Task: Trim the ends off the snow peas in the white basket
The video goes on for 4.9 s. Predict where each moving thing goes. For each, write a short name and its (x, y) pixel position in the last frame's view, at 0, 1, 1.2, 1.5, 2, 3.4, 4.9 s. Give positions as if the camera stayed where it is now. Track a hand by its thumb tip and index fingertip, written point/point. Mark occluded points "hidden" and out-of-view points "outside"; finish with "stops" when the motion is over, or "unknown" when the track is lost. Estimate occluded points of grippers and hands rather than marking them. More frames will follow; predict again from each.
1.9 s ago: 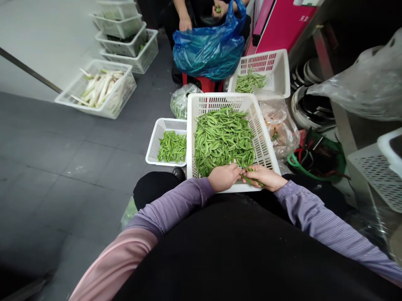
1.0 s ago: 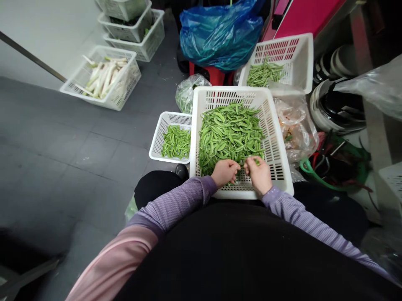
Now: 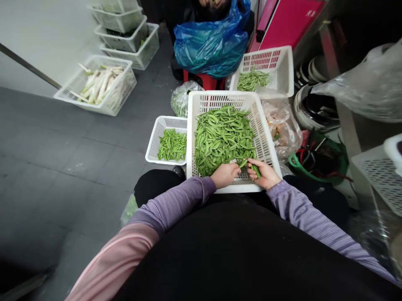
handful of green snow peas: (253, 169) (251, 180) (248, 177) (255, 159) hidden (255, 168) (248, 167)
left hand: (237, 170)/(239, 176) (238, 177)/(238, 176) (237, 175)/(237, 178) (233, 171)/(235, 177) (231, 176)/(232, 179) (238, 173)/(237, 179) (234, 169)/(236, 174)
right hand: (246, 160)/(249, 163) (241, 174)/(243, 177) (238, 179)/(241, 178) (253, 148)/(253, 152) (242, 160)/(243, 158) (249, 165)/(248, 163) (242, 167)/(240, 166)

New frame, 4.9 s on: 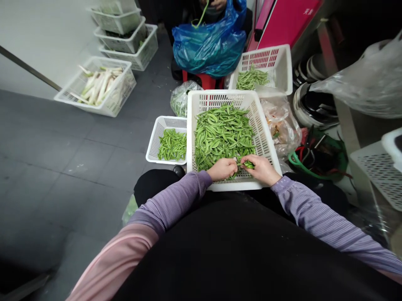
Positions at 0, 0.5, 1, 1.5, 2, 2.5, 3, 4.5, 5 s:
handful of green snow peas: (248, 165) (266, 154) (242, 168) (247, 160) (237, 169) (243, 168) (249, 167) hidden (253, 165)
left hand: (234, 167)/(236, 172) (224, 177)/(226, 172) (235, 169)/(229, 172) (234, 160)/(234, 168) (226, 171)/(225, 173) (232, 171)/(233, 176) (231, 171)/(233, 176) (230, 175)/(223, 176) (236, 168)/(235, 170)
right hand: (242, 165)/(240, 164) (253, 152)/(257, 150) (243, 166)/(238, 166) (245, 151)/(246, 154) (239, 174)/(234, 175) (240, 171)/(237, 169) (240, 168)/(240, 166) (239, 160)/(240, 160) (245, 156)/(248, 159)

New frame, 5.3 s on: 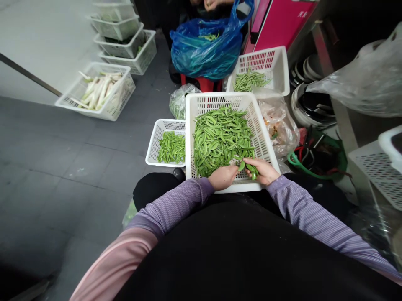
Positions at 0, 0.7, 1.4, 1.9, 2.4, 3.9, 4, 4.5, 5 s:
handful of green snow peas: (249, 168) (254, 179) (238, 163) (212, 128) hidden hidden hidden hidden hidden
handful of green snow peas: hidden hidden hidden hidden hidden (248, 175) (252, 173) (251, 168) (235, 178)
left hand: (238, 173)/(237, 175) (235, 174)/(238, 165) (227, 157)/(229, 163) (227, 180)/(229, 179) (227, 181)/(227, 183) (227, 163)/(224, 166) (222, 159)/(221, 161) (229, 174)/(225, 175) (232, 171)/(229, 175)
right hand: (241, 161)/(244, 163) (243, 176)/(243, 177) (229, 158)/(231, 159) (206, 121)/(205, 120) (207, 127)/(207, 126) (242, 176)/(242, 176) (247, 172)/(245, 172) (246, 167)/(245, 172) (233, 177)/(231, 179)

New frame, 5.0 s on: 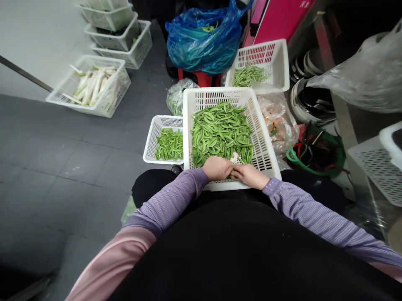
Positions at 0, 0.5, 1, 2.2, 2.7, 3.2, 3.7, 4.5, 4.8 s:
handful of green snow peas: (234, 175) (260, 151) (241, 160) (249, 173) (241, 168) (253, 160) (259, 166) (251, 167) (248, 167)
left hand: (231, 168)/(228, 172) (224, 176)/(230, 170) (225, 173)/(225, 174) (225, 160)/(229, 153) (233, 166)/(233, 172) (233, 165)/(236, 158) (229, 173)/(225, 173) (228, 175)/(226, 175) (232, 164)/(234, 165)
right hand: (232, 174)/(230, 176) (259, 153)/(254, 151) (241, 164)/(242, 162) (244, 168)/(245, 168) (233, 172)/(236, 173) (256, 145)/(255, 150) (256, 153)/(252, 161) (245, 162)/(245, 162) (249, 170)/(248, 170)

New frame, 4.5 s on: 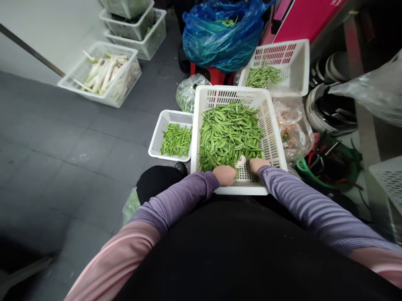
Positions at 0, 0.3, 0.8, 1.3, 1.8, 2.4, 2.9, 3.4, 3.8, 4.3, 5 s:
handful of green snow peas: (260, 173) (257, 173) (256, 176) (260, 172) (258, 185) (254, 165) (254, 177) (254, 172) (276, 172) (271, 169) (298, 156)
left hand: (235, 179)/(233, 179) (241, 168)/(242, 170) (243, 175)/(244, 180) (247, 173)/(249, 179) (244, 177)/(241, 181) (236, 181)/(234, 182) (246, 176)/(244, 182) (242, 172)/(244, 178) (230, 177)/(228, 179) (247, 175)/(248, 181) (236, 175)/(238, 173)
right hand: (252, 167)/(252, 167) (257, 176)/(255, 175) (251, 178)/(252, 179) (251, 173)/(254, 174) (246, 182)/(247, 186) (257, 169)/(257, 174) (252, 181)/(248, 180) (247, 173)/(244, 172) (265, 166)/(267, 163) (262, 165)/(261, 163) (282, 146)/(274, 151)

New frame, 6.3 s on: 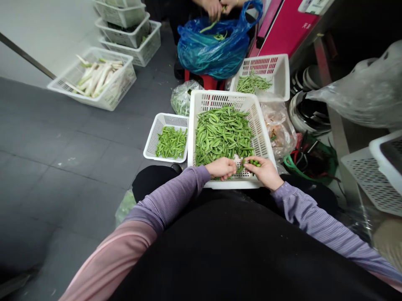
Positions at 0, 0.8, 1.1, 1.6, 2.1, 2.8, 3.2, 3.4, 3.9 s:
handful of green snow peas: (253, 164) (244, 169) (246, 173) (248, 175) (250, 177) (263, 185) (248, 181) (255, 169) hidden
left hand: (232, 169)/(233, 174) (230, 175)/(228, 181) (237, 164)/(234, 171) (227, 172)/(231, 173) (241, 173)/(237, 175) (226, 165)/(227, 159) (237, 182)/(232, 184) (242, 163)/(241, 173) (229, 175)/(232, 173)
right hand: (244, 164)/(244, 162) (242, 167)/(241, 165) (241, 163)/(241, 165) (249, 152)/(251, 151) (240, 165)/(245, 169) (252, 178)/(257, 181) (243, 189)/(244, 186) (241, 165)/(243, 167) (248, 150)/(250, 148)

